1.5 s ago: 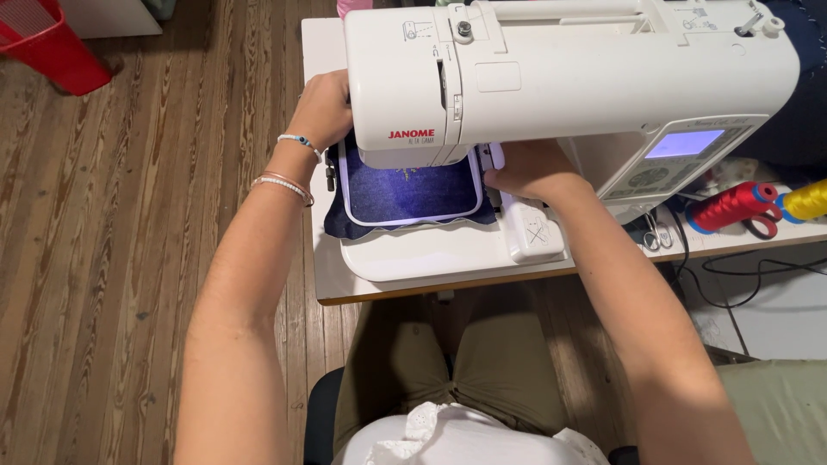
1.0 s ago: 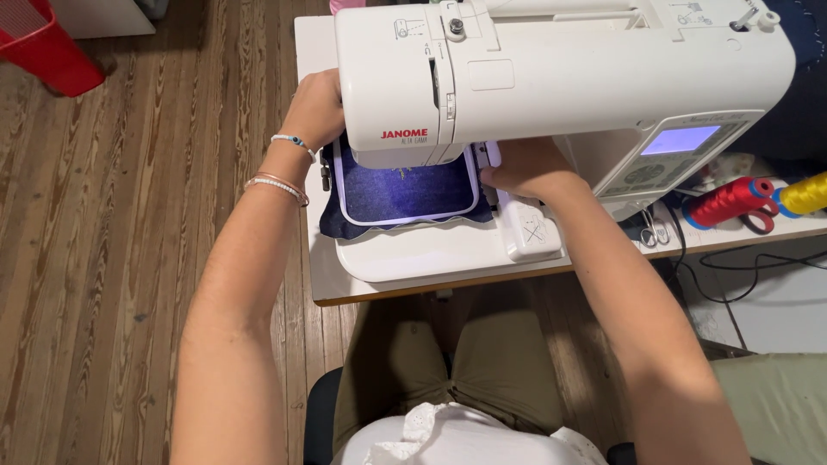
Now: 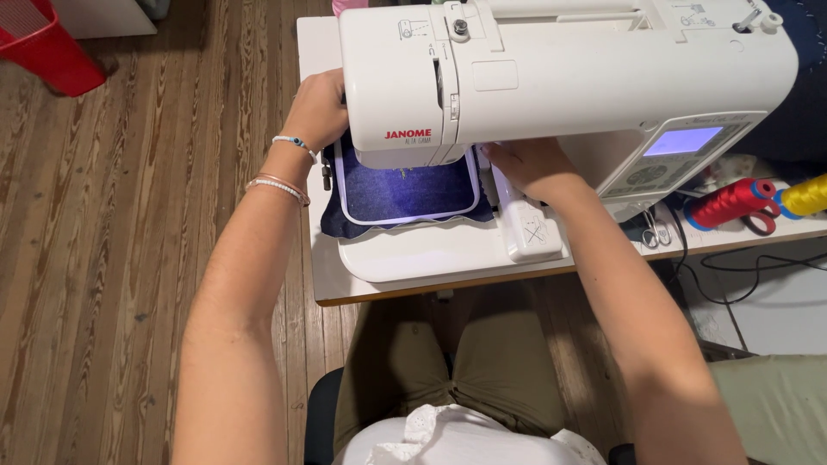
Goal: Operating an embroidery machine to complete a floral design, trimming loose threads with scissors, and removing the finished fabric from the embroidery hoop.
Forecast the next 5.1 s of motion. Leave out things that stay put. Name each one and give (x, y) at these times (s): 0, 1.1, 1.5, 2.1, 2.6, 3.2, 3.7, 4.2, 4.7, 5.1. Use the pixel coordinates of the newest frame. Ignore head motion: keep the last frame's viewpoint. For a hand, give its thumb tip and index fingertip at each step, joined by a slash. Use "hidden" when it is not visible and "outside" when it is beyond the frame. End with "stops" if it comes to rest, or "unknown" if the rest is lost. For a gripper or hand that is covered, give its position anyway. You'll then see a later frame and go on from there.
silver metal scissors: (653, 227) (653, 227) (653, 227) (653, 227) (653, 227) (664, 229) (626, 297) (441, 222) (438, 213) (591, 271)
left hand: (356, 101)/(342, 104) (356, 103)/(339, 107) (346, 105)/(346, 107) (338, 111)/(352, 109) (445, 102)/(449, 95) (388, 87)/(378, 92) (351, 102)/(340, 109) (335, 113)/(361, 106) (335, 112)/(366, 103) (338, 110)/(351, 111)
right hand: (488, 143)/(485, 130) (521, 184)/(515, 150) (477, 208)/(447, 190) (466, 214)/(438, 188) (727, 282)/(721, 273) (670, 267)/(675, 236) (636, 333)/(635, 298) (461, 260)/(455, 229) (456, 243)/(450, 215) (603, 323)/(607, 286)

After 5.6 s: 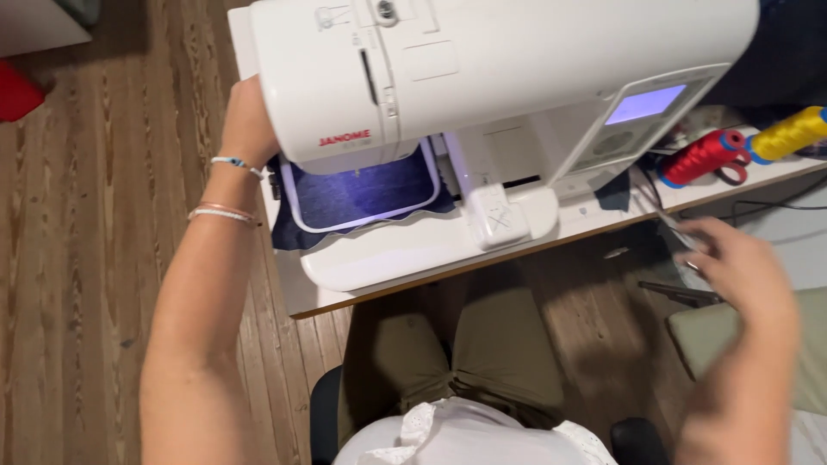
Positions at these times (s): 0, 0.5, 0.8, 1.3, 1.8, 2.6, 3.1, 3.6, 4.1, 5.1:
silver metal scissors: (672, 225) (632, 190) (623, 185) stops
right hand: (679, 258)/(681, 235) (631, 201)/(628, 182) (622, 187)/(629, 183) (640, 193)/(636, 180) (575, 227)/(569, 224) (480, 188)/(495, 176) (463, 167)/(458, 125) (467, 165)/(459, 131) (467, 166)/(462, 137) (542, 196)/(528, 216)

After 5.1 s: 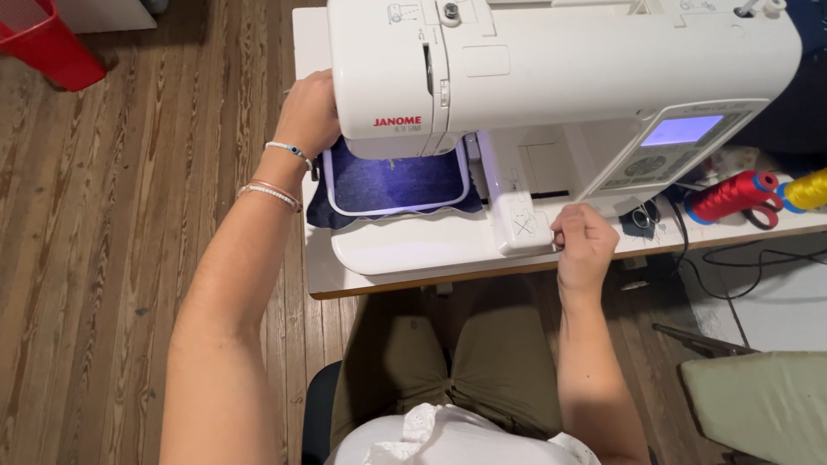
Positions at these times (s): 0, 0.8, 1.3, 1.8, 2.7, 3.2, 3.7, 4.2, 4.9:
left hand: (343, 104)/(334, 108) (326, 110)/(336, 109) (324, 110)/(341, 102) (326, 109)/(344, 99) (333, 110)/(349, 100) stops
right hand: (568, 214)/(553, 232) (513, 179)/(507, 147) (490, 163)/(493, 130) (494, 165)/(492, 135) (483, 156)/(493, 116) (479, 156)/(510, 108) (482, 161)/(491, 136) (483, 161)/(489, 136) (477, 163)/(483, 126)

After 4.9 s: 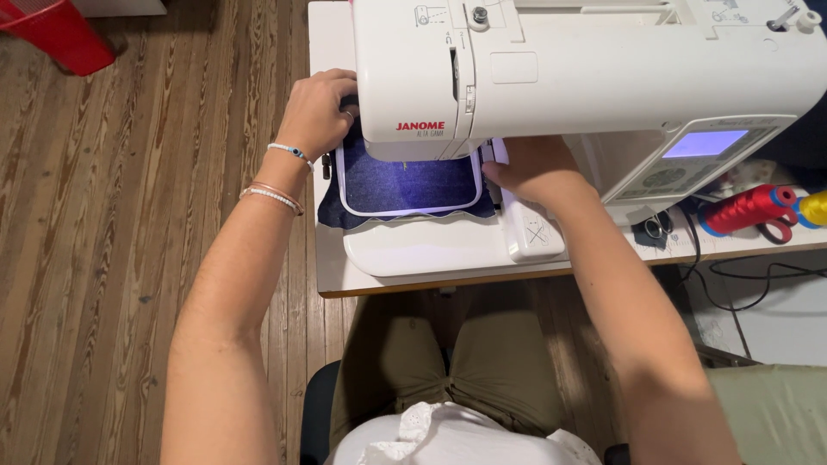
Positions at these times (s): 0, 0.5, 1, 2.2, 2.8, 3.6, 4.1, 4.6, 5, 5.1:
left hand: (347, 109)/(363, 97) (338, 114)/(354, 107) (343, 112)/(333, 110) (343, 117)/(341, 102) (351, 117)/(346, 105) (365, 62)/(382, 66) (379, 39)/(401, 49) outside/(435, 17) (343, 70)/(353, 53) (347, 96)/(359, 71)
right hand: (489, 166)/(497, 130) (527, 224)/(531, 197) (625, 221)/(722, 185) (633, 209)/(689, 168) (638, 206)/(679, 165) (499, 258)/(490, 252) (476, 219)/(473, 203) (486, 218)/(481, 204) (485, 184)/(490, 153) (480, 179)/(494, 170)

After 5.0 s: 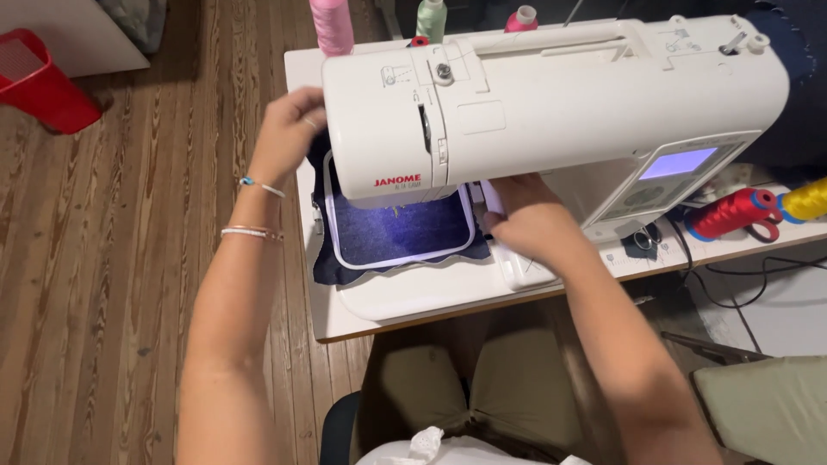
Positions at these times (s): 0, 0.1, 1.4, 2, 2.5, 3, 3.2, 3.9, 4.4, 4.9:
white embroidery hoop with denim fabric: (397, 205) (398, 205) (377, 207) (368, 227) (373, 225) (376, 223) (376, 223) (361, 225) (365, 265) (356, 286)
silver metal scissors: (646, 234) (646, 234) (646, 234) (659, 239) (681, 276) (425, 292) (407, 274) (483, 354) (500, 349) (456, 281)
left hand: (331, 116)/(339, 99) (337, 139)/(346, 115) (397, 202)/(366, 175) (375, 219)/(366, 243) (379, 215)/(385, 186) (383, 212)/(381, 191) (384, 211)/(385, 195) (299, 227)/(271, 196) (295, 262)/(301, 235) (295, 274)/(286, 232)
right hand: (480, 213)/(481, 182) (475, 209)/(488, 197) (698, 274)/(697, 266) (657, 244)/(667, 237) (691, 306)/(693, 274) (449, 315)/(438, 281) (438, 293)/(423, 263) (540, 373)/(506, 336) (557, 372)/(523, 334) (487, 293)/(472, 262)

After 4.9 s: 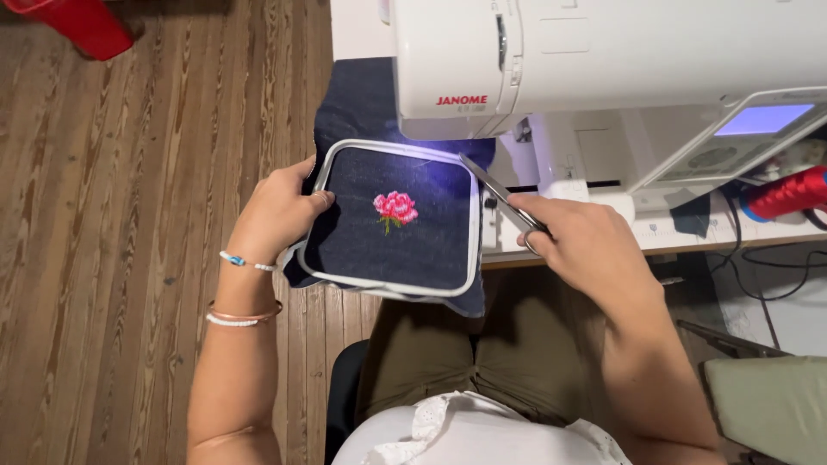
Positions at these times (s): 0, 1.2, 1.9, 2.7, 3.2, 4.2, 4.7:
white embroidery hoop with denim fabric: (393, 216) (281, 181) (291, 195) (280, 214) (282, 220) (300, 221) (377, 242)
silver metal scissors: (509, 204) (446, 265) (361, 268) (344, 249) (355, 236) (725, 236) (710, 210)
left hand: (336, 195)/(328, 155) (320, 218)/(344, 213) (340, 227)/(362, 206) (336, 236)/(371, 220) (344, 234)/(372, 245) (285, 247)/(295, 234) (304, 246)/(309, 227)
right hand: (527, 234)/(514, 202) (458, 309)/(449, 266) (362, 310)/(367, 266) (350, 297)/(346, 250) (363, 282)/(353, 243) (722, 269)/(738, 261) (732, 207)/(728, 197)

